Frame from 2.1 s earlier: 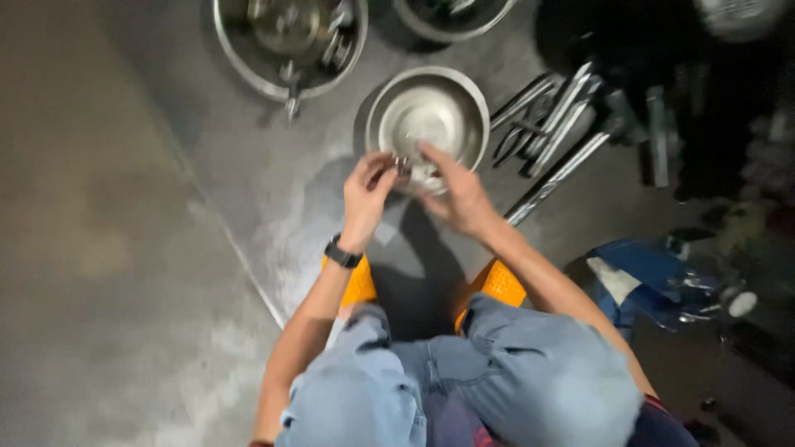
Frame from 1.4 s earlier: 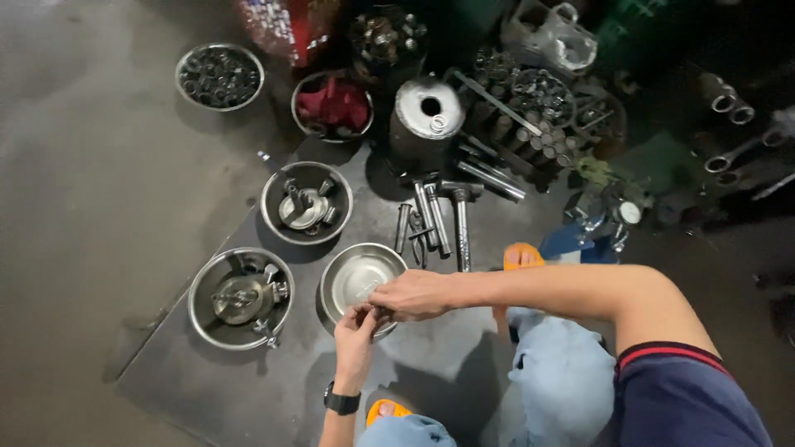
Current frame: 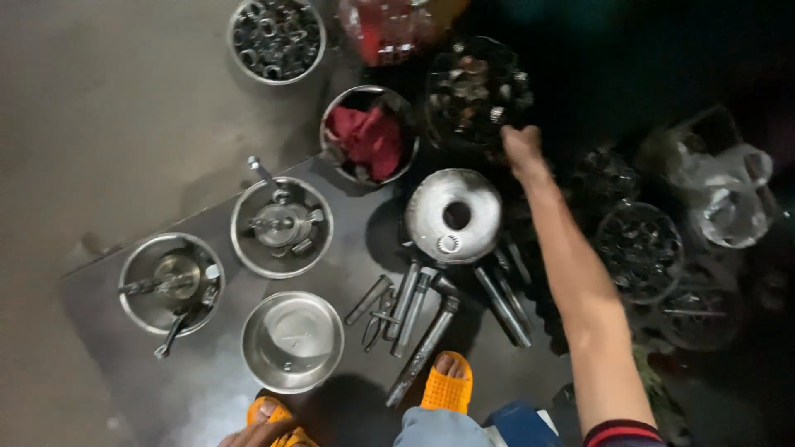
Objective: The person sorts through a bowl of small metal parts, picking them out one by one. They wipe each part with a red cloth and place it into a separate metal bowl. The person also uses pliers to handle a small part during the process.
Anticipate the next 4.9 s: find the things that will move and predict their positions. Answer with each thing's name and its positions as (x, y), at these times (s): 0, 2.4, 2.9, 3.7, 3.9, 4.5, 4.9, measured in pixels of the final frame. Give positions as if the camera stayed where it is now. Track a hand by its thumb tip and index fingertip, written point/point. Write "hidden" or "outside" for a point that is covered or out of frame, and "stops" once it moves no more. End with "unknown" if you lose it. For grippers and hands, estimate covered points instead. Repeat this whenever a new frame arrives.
grey metal bowl of needle bearings: hidden (488, 90) (370, 235) (322, 302) (317, 314) (329, 307) (329, 303)
round tin of silver and copper bearing cages: (477, 94) (351, 147) stops
left hand: (296, 418)/(306, 407) (295, 428)/(294, 404) outside/(201, 437) (241, 334)/(242, 339) (247, 318)/(251, 331) (237, 341)/(245, 352) (245, 367)/(250, 338)
right hand: (502, 130)/(509, 132) (535, 126)/(538, 120) (436, 229)/(441, 229) (381, 290)/(391, 302) (384, 297)/(404, 310) (391, 294)/(393, 292) (393, 291)/(396, 290)

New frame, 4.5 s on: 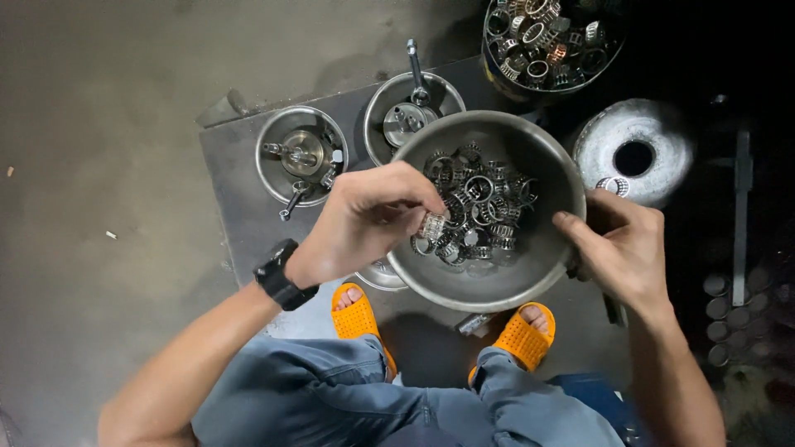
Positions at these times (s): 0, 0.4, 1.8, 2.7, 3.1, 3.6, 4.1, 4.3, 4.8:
grey metal bowl of needle bearings: (482, 211) (480, 208) (467, 220) (467, 220) (460, 227) (469, 217) stops
left hand: (425, 206)/(441, 216) (432, 233)/(448, 205) (424, 198)/(438, 178) (434, 190)/(421, 200) (449, 162)/(430, 166) (431, 209)/(417, 240) (444, 218)/(449, 196) (422, 194)/(448, 171) (453, 217)/(426, 241)
right hand: (561, 216)/(562, 214) (560, 213)/(562, 214) (545, 223)/(549, 223) (543, 227)/(550, 234) (536, 228)/(547, 240) (545, 224)/(550, 227) (547, 225)/(552, 227) (547, 225)/(550, 227) (550, 223)/(557, 231)

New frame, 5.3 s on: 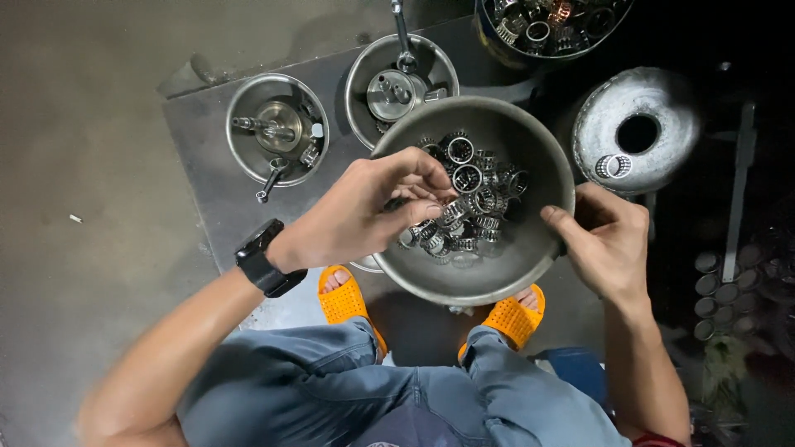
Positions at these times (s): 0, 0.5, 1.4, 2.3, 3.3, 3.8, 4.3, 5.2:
left hand: (440, 211)/(446, 191) (446, 218)/(440, 195) (428, 242)/(472, 211) (419, 233)/(454, 162) (429, 206)/(439, 181) (444, 224)/(423, 239) (429, 219)/(436, 234) (445, 260)/(436, 259)
right hand: (548, 208)/(553, 211) (547, 211)/(550, 215) (537, 211)/(541, 218) (536, 210)/(539, 222) (533, 215)/(546, 226) (538, 219)/(547, 226) (542, 221)/(549, 227) (530, 217)/(542, 226)

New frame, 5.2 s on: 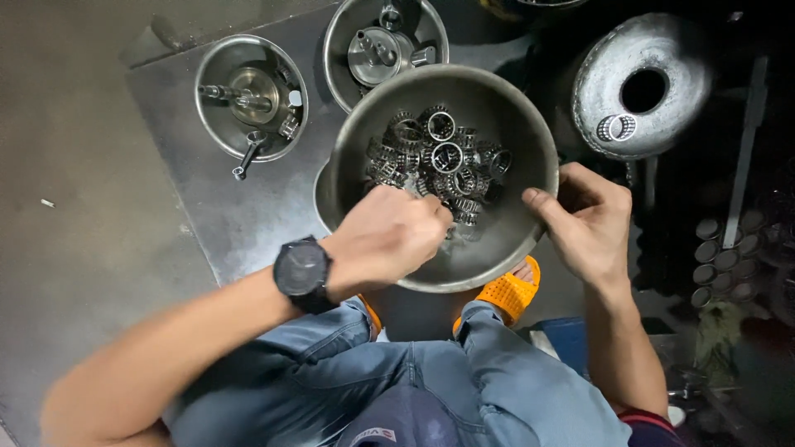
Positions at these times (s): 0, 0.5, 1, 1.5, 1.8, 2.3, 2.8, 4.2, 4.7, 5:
grey metal bowl of needle bearings: (445, 179) (441, 177) (447, 174) (431, 182) (415, 188) (429, 184) (428, 184) (422, 186) (425, 189) (430, 191)
left hand: (433, 237)/(424, 236) (466, 230)/(469, 200) (402, 233)/(389, 244) (453, 191)/(456, 193) (446, 200)/(441, 212) (472, 215)/(483, 206) (471, 221)/(485, 211) (467, 195)/(473, 182) (462, 204)/(470, 172) (475, 212)/(488, 178)
right hand: (524, 187)/(536, 197) (521, 187)/(534, 201) (528, 185)/(539, 198) (511, 189)/(523, 202) (499, 193)/(511, 204) (505, 190)/(520, 200) (498, 188)/(516, 202) (494, 188)/(504, 198) (497, 188)/(511, 202) (499, 191)/(515, 204)

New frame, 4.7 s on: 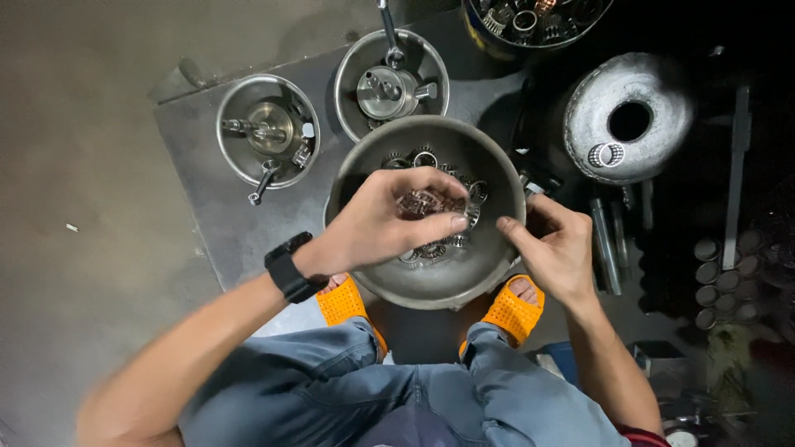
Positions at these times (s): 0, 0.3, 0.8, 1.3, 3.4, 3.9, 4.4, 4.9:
grey metal bowl of needle bearings: (427, 212) (432, 214) (434, 215) (431, 217) outside outside hidden hidden
round tin of silver and copper bearing cages: (534, 24) (534, 24) (534, 24) (534, 24) outside outside outside outside
small slotted steel bearing cage: (466, 214) (476, 217) (476, 216) (460, 219) hidden (304, 282) (272, 300) (259, 307)
left hand: (461, 226)/(468, 197) (474, 234)/(483, 202) (468, 232)/(484, 188) (462, 240)/(482, 191) unknown
right hand: (495, 212)/(509, 225) (497, 214)/(513, 226) (502, 219)/(520, 232) (502, 218)/(516, 231) outside outside (758, 11)/(757, 20) (739, 23)/(743, 32)

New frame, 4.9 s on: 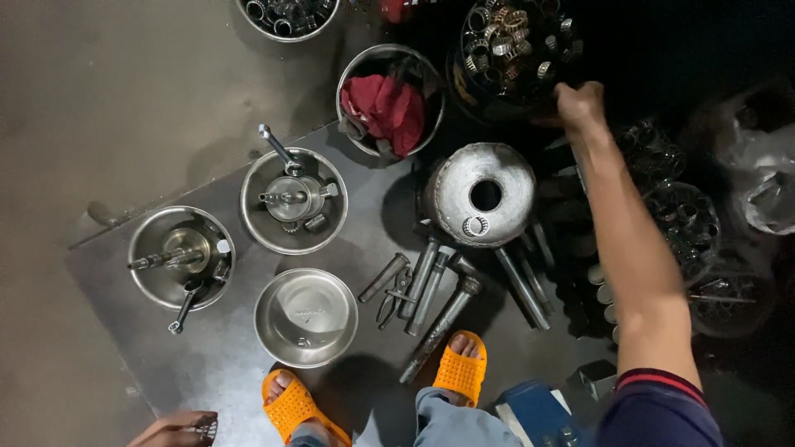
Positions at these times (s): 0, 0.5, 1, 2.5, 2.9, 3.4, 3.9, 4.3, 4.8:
round tin of silver and copper bearing cages: (517, 52) (518, 50) (516, 53) (410, 142) (410, 142) hidden hidden hidden hidden
red cloth: (384, 110) (384, 110) (384, 110) (427, 183) (384, 251) (373, 272) (364, 286) (376, 265) (395, 256)
small slotted steel bearing cage: (205, 428) (201, 421) (205, 412) (336, 191) (326, 226) (325, 247) (302, 237) (302, 240) hidden
left hand: (204, 437)/(217, 424) (198, 430)/(214, 416) (203, 424)/(214, 408) (369, 218)/(377, 209) (372, 258)/(359, 225) (359, 256)/(358, 245) (340, 239)/(340, 230) (342, 237)/(340, 230) (334, 258)/(344, 248)
right hand: (556, 89)/(561, 95) (556, 94)/(559, 100) (553, 89)/(550, 87) (478, 171)/(465, 153) (422, 262)/(431, 253) (402, 262)/(413, 273) (373, 296)/(375, 297) (415, 249)/(403, 244) (418, 239)/(408, 236)

